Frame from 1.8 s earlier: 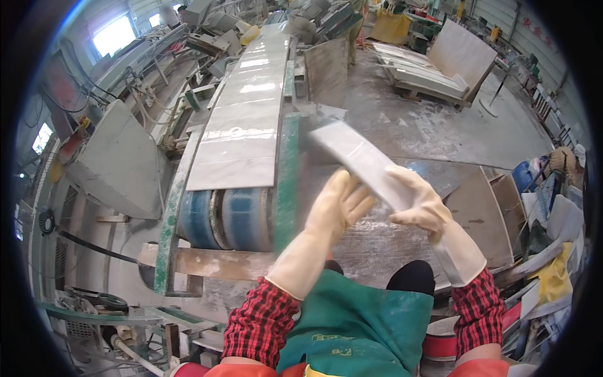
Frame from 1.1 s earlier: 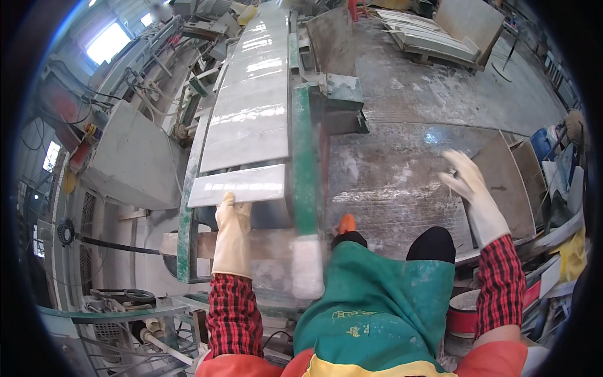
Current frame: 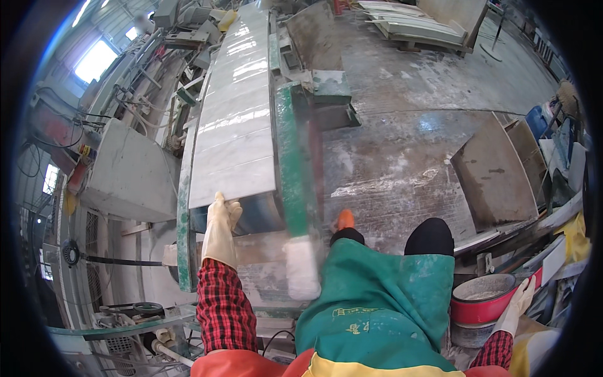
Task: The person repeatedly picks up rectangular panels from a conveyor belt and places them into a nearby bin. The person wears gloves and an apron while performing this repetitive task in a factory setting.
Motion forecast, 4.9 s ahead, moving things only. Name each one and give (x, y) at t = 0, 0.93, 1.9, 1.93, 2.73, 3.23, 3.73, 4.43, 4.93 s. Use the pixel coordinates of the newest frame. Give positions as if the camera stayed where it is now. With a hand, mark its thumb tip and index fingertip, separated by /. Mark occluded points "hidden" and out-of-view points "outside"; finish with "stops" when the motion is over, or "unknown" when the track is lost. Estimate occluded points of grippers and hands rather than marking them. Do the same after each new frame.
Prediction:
white rectangular stone tile: (232, 185) (230, 171) stops
left hand: (218, 191)/(230, 197) (295, 182)/(293, 173) (303, 175)/(302, 161) (303, 175)/(301, 161) (307, 175)/(307, 165) (307, 173)/(306, 162) stops
right hand: (528, 280)/(535, 276) (536, 268)/(543, 268) (538, 268)/(544, 269) (538, 268)/(544, 269) (536, 267)/(542, 268) (535, 268)/(541, 268) (534, 269)/(539, 270) (532, 272)/(537, 271) (530, 273)/(535, 273)

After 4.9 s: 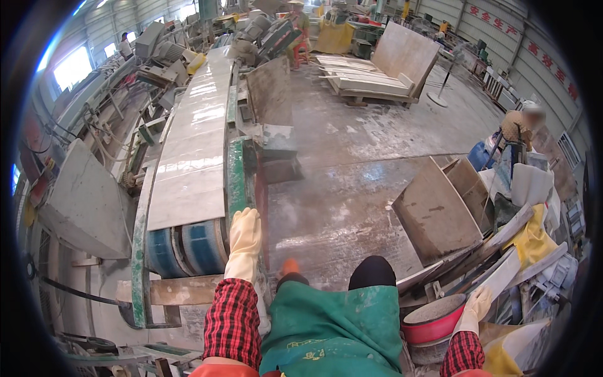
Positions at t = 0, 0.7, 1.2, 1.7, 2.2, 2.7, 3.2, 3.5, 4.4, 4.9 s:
white rectangular stone tile: (498, 279) (498, 279) (495, 280) (499, 268) (333, 173) (181, 228) (185, 229) (184, 225) stops
left hand: (258, 219)/(257, 211) (258, 217)/(257, 213) (259, 218)/(257, 215) (261, 218)/(259, 213) (288, 200)/(294, 195) (181, 236)/(179, 231) (183, 236)/(181, 232) (183, 234)/(180, 231) (175, 231)/(178, 230) (178, 229)/(183, 237)
right hand: (482, 288)/(488, 287) (479, 291)/(486, 288) (468, 291)/(481, 292) (505, 252)/(502, 259) (360, 217)/(352, 179) (263, 220)/(244, 192) (433, 235)/(438, 220) (464, 273)/(470, 259) (475, 291)/(486, 281) (471, 294)/(482, 283)

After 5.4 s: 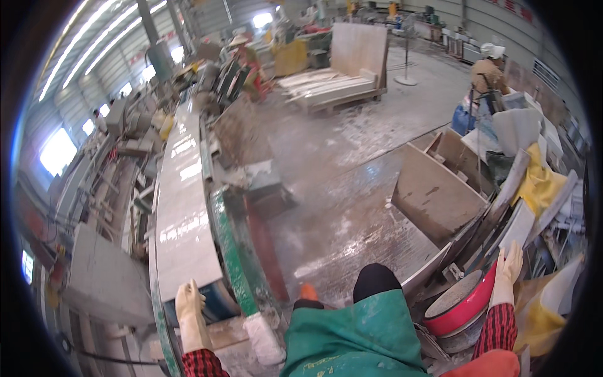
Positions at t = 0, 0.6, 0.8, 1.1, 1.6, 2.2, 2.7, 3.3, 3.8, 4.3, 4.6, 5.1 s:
white rectangular stone tile: (516, 231) (516, 231) (516, 231) (516, 231) (516, 231) (516, 231) (516, 231) (516, 231) (502, 257) (515, 238) (445, 197) (203, 260)
left hand: (195, 281)/(197, 287) (245, 274)/(241, 260) (249, 272)/(244, 259) (245, 273)/(242, 261) (244, 269)/(241, 258) (245, 269)/(241, 259) (246, 269)/(243, 259) (242, 270)/(241, 258) (245, 269)/(245, 259) (253, 269)/(251, 260) (259, 258)/(258, 252) (207, 268)/(213, 260)
right hand: (505, 251)/(514, 243) (499, 248)/(506, 248) (502, 245)/(509, 248) (496, 242)/(508, 241) (494, 246)/(505, 244) (493, 249)/(503, 247) (492, 253)/(502, 250) (487, 256)/(499, 253) (478, 272)/(498, 264) (511, 242)/(513, 244) (456, 227)/(453, 206) (253, 267)/(223, 256)

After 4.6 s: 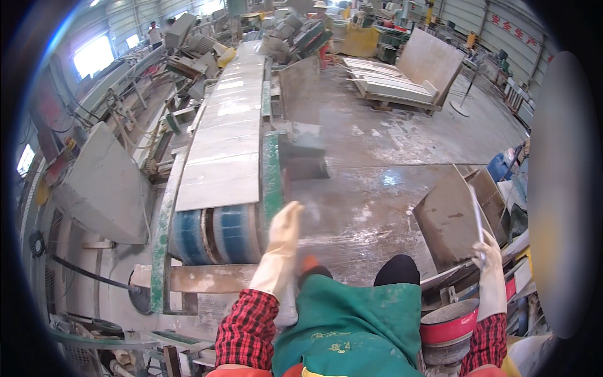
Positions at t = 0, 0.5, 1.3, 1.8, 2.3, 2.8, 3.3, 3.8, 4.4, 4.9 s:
white rectangular stone tile: (477, 222) (264, 191) (218, 217) (217, 216) (215, 217) (218, 215) (233, 204) stops
left hand: (305, 211)/(303, 205) (250, 203)/(256, 197) (208, 225)/(207, 222) (207, 222)/(210, 221) (197, 223)/(202, 221) (198, 224)/(199, 233) (292, 222)/(290, 205) (285, 226)/(282, 210) stops
right hand: (479, 251)/(481, 232) (309, 217)/(282, 195) (479, 264)/(488, 250) (490, 291)/(500, 285) (486, 293)/(497, 286) (486, 293)/(497, 287) (502, 288)/(511, 284) (503, 284)/(510, 284) (503, 284)/(509, 285) (500, 286)/(506, 285)

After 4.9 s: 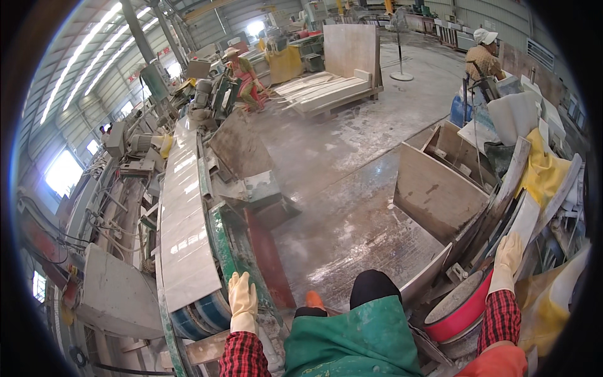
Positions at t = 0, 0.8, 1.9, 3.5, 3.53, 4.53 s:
white rectangular stone tile: (523, 222) (523, 222) (523, 222) (516, 238) (516, 238) (472, 194)
left hand: (251, 285)/(245, 274) (250, 286)/(244, 275) (252, 285)/(247, 276) (253, 283)/(248, 275) (252, 283)/(248, 274) (262, 273)/(252, 262)
right hand: (508, 238)/(514, 233) (501, 242)/(507, 241) (499, 250)/(502, 251) (491, 263)/(494, 262) (490, 263)/(494, 263) (473, 228)/(475, 202)

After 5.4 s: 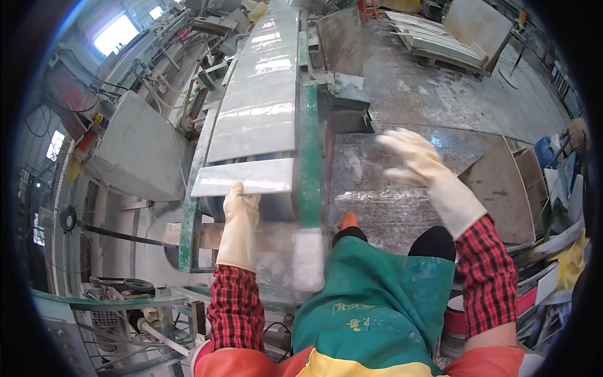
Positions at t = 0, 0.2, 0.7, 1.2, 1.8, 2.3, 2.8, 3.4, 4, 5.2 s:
white rectangular stone tile: (243, 178) (247, 174) (246, 169) (249, 166) (251, 161) stops
left hand: (237, 182)/(241, 179) (243, 178)/(245, 177) (240, 171)/(247, 173) (240, 167)/(245, 170) (239, 157)/(246, 162) (232, 170)/(242, 175) (322, 174)/(321, 158) (321, 183)/(325, 165) (322, 183)/(322, 177) (326, 182)/(325, 181)
right hand: (392, 172)/(384, 139) (465, 196)/(470, 171) (507, 256)/(514, 247) (502, 257)/(509, 246) (514, 274)/(522, 264) (521, 287)/(530, 285) (531, 293)/(537, 294) (528, 295)/(534, 295) (527, 292)/(532, 293) (521, 297)/(527, 296)

